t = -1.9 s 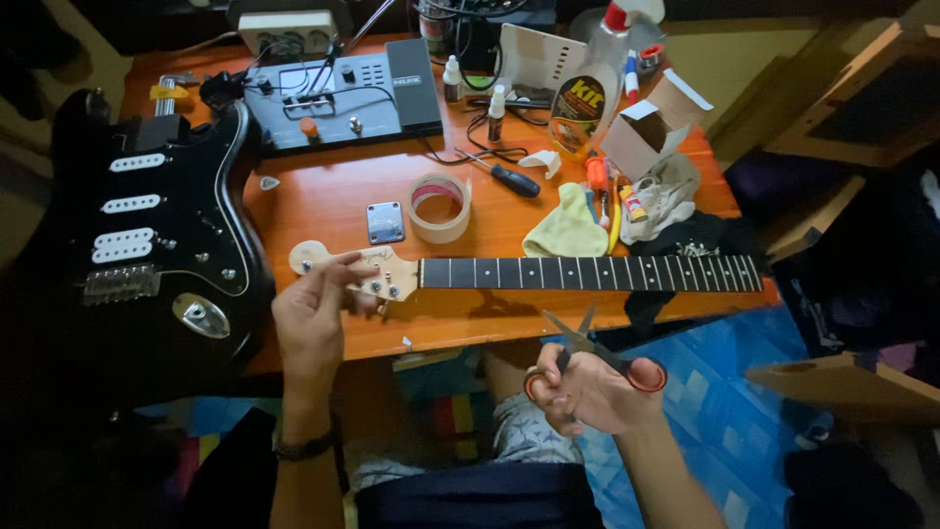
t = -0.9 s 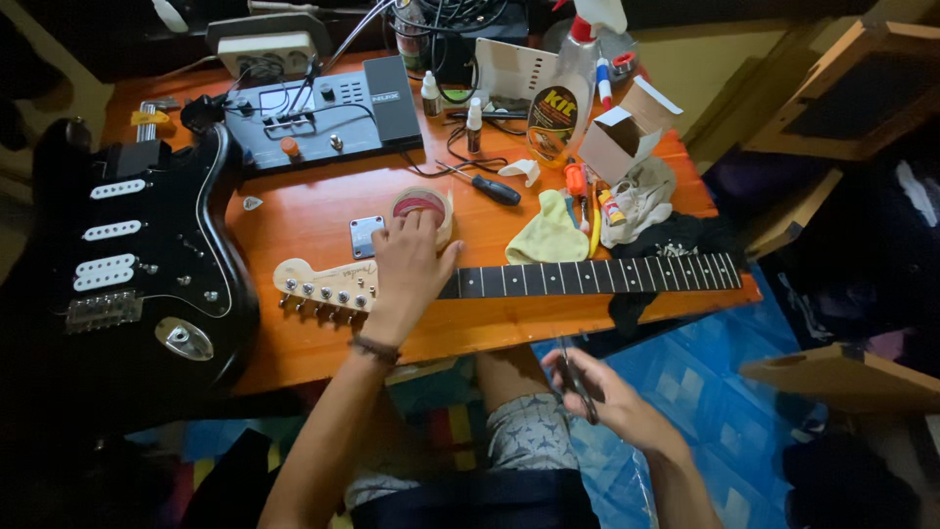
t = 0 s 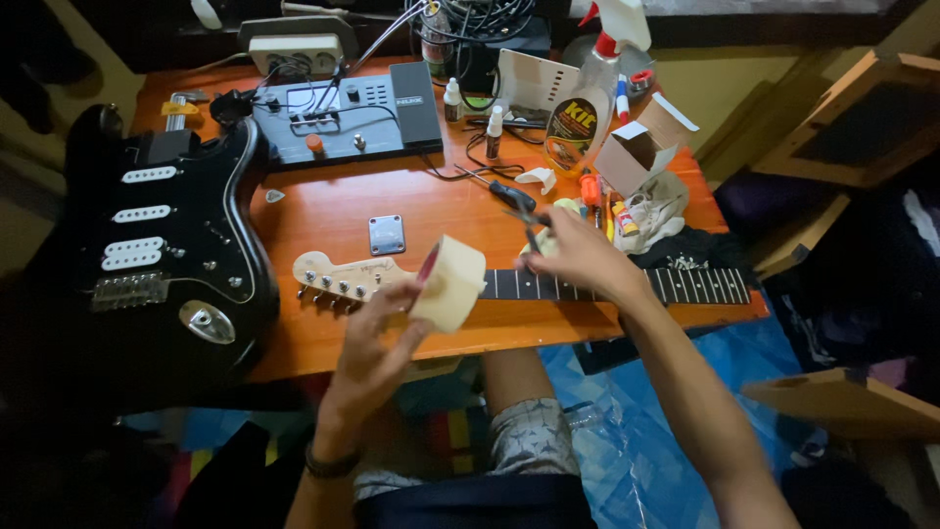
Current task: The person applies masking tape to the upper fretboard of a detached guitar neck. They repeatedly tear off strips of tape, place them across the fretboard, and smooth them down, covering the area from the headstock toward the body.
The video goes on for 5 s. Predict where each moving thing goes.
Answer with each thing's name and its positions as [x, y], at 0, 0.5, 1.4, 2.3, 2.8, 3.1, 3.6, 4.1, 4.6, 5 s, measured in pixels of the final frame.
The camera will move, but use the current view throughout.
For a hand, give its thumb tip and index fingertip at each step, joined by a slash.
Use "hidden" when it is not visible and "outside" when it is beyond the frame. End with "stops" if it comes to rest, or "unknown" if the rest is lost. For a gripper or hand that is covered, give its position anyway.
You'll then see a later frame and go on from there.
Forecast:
roll of masking tape: [448, 284] [430, 347] [448, 397] [455, 416] [465, 436] [468, 443] [458, 437] [414, 336] [425, 372] [428, 355]
orange-handled scissors: [529, 226] [475, 226] [476, 235] stops
left hand: [434, 321]/[427, 287] [391, 366]/[402, 334] [421, 364]/[432, 350] [424, 374]/[448, 371] [443, 370]/[484, 367] [452, 374]/[485, 389] [449, 366]/[478, 382] [402, 388]/[407, 351] [459, 388]/[430, 331] [451, 346]/[413, 313]
right hand: [518, 268]/[536, 221] [476, 259]/[492, 222] [491, 263]/[494, 223] [473, 338]/[450, 311] [456, 402]/[441, 388] [455, 398]/[449, 391] [448, 396]/[439, 393] [440, 343]/[436, 346] [432, 335]/[432, 334] [426, 306]/[426, 312]

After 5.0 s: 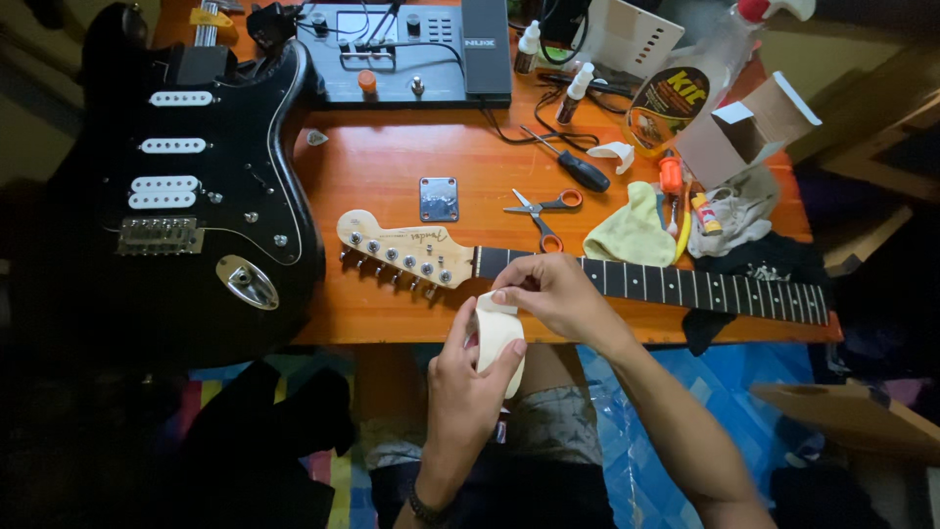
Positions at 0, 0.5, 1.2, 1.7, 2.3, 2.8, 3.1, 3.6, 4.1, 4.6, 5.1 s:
left hand: [521, 344]/[475, 297] [523, 327]/[487, 298] [518, 346]/[499, 327] [507, 350]/[496, 367] [503, 320]/[494, 351] [507, 325]/[456, 296] [502, 323]/[474, 293] [501, 325]/[480, 283] [504, 321]/[482, 282] [498, 318]/[490, 276] [507, 321]/[486, 275]
right hand: [493, 294]/[492, 300] [500, 281]/[500, 288] [509, 280]/[519, 282] [495, 271]/[502, 273] [492, 253]/[499, 253] [492, 250]/[498, 247] [494, 251]/[497, 248] [495, 250]/[496, 248] [494, 248]/[496, 246] [486, 245]/[498, 253] [491, 246]/[497, 242]

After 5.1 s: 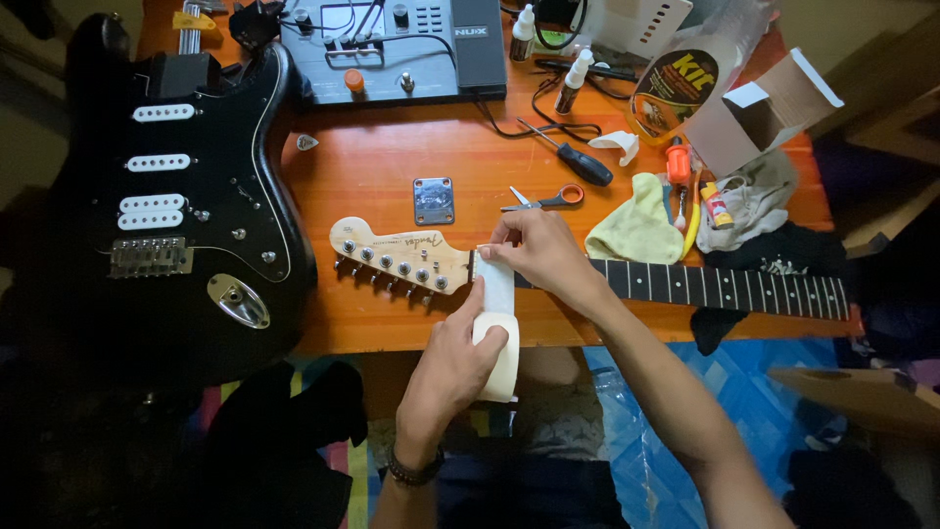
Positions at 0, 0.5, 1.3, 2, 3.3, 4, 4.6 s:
right hand: [485, 251]/[491, 245] [485, 250]/[491, 249] [500, 286]/[497, 245] [490, 268]/[496, 251] [495, 253]/[499, 261] [502, 288]/[499, 235] [506, 285]/[498, 234]

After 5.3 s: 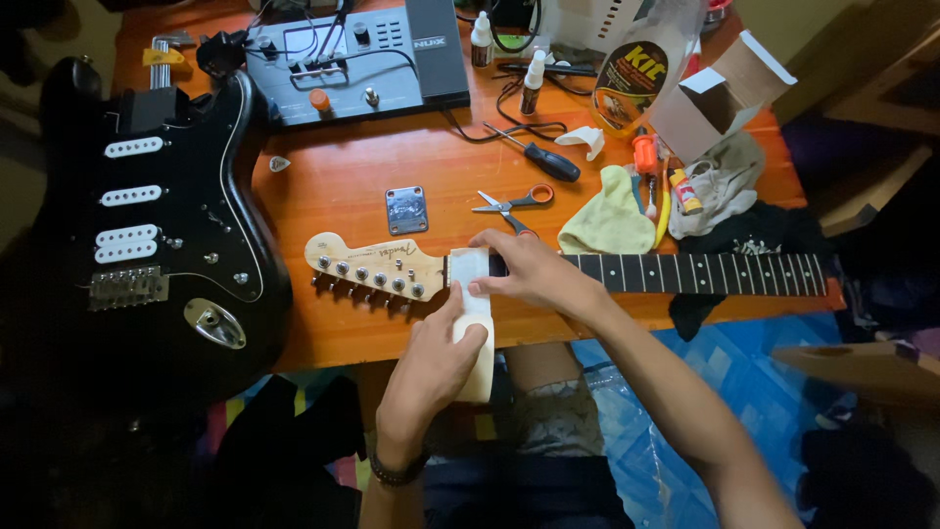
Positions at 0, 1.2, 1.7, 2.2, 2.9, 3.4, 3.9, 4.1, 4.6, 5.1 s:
black utility knife: [554, 69] [554, 69] [554, 69] [554, 69] [531, 49] [510, 6] [509, 231] [534, 265] [527, 267] [506, 275]
left hand: [477, 333]/[456, 289] [473, 333]/[473, 312] stops
right hand: [474, 287]/[471, 243] [483, 292]/[472, 249] [511, 248]/[502, 215] [577, 61]/[567, 61] [571, 62]/[568, 67] [579, 25]/[590, 12] [538, 229]/[530, 222] [546, 232]/[536, 256] [557, 273]/[530, 267] [550, 284]/[542, 292]

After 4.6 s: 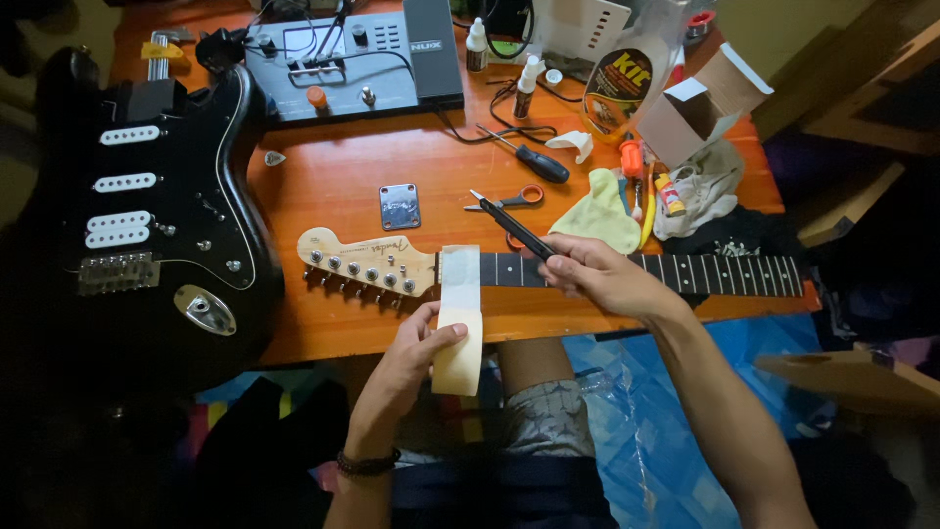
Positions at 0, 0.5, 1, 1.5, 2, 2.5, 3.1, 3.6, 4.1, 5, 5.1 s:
roll of masking tape: [457, 353] [459, 353] [460, 353] [460, 354] [460, 355] [458, 354] [458, 353] [459, 354] [458, 358] [512, 409] [509, 409]
black utility knife: [519, 232] [502, 254] [478, 262] [470, 264] [469, 264] [470, 268] [482, 273] [497, 276] [514, 280] [534, 298] [521, 283]
left hand: [467, 328]/[462, 312] [469, 326]/[465, 309] [467, 327]/[464, 310] [471, 330]/[466, 310] [469, 330]/[465, 312] [469, 329]/[464, 309] [468, 328]/[464, 309] [469, 328]/[463, 310] [467, 334]/[463, 312] [527, 404]/[521, 364] [524, 402]/[516, 362]
right hand: [547, 262]/[520, 257] [539, 275]/[532, 283] [518, 282]/[507, 271] [511, 281]/[500, 276] [509, 284]/[500, 278] [511, 289]/[497, 279] [519, 295]/[505, 285] [534, 298]/[522, 286] [548, 303]/[539, 291] [503, 334]/[510, 324] [499, 309]/[512, 306]

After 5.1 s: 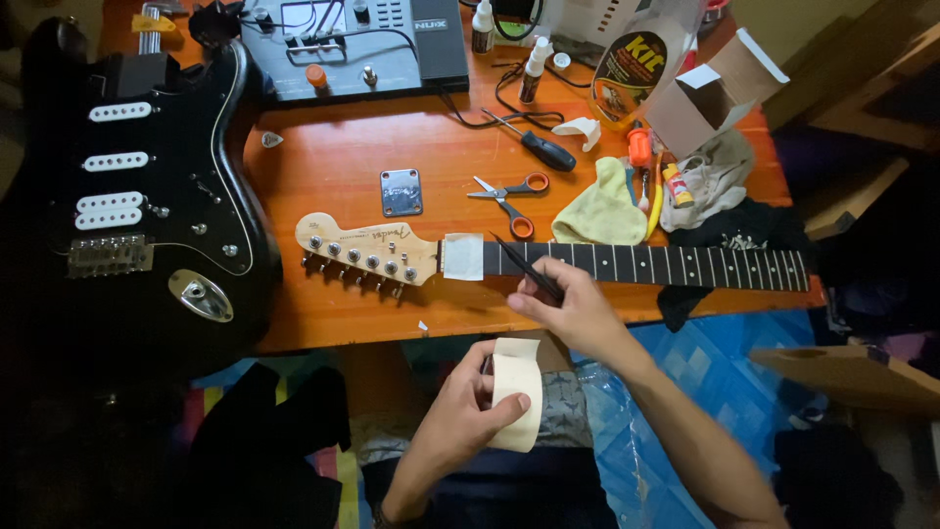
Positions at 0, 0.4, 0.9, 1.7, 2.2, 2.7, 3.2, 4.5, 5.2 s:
roll of masking tape: [514, 403] [491, 425] [473, 448] [467, 449] [466, 449] [462, 451] [462, 455] stops
black utility knife: [535, 276] [472, 289] [470, 286] [465, 293] [468, 300] [460, 293] [461, 296] [476, 203] [465, 212]
left hand: [529, 396]/[521, 355] [506, 409]/[498, 370] [487, 436]/[481, 395] [480, 434]/[476, 396] [477, 433]/[473, 397] [473, 434]/[469, 398] [472, 438]/[470, 403] [474, 454]/[474, 407] [472, 449]/[472, 407]
right hand: [506, 301]/[519, 298] [472, 297]/[471, 244] [486, 302]/[480, 237] [500, 288]/[474, 257] [487, 284]/[474, 271] [473, 281]/[473, 259] [494, 271]/[470, 262] [476, 245]/[500, 225] [470, 257]/[490, 239]

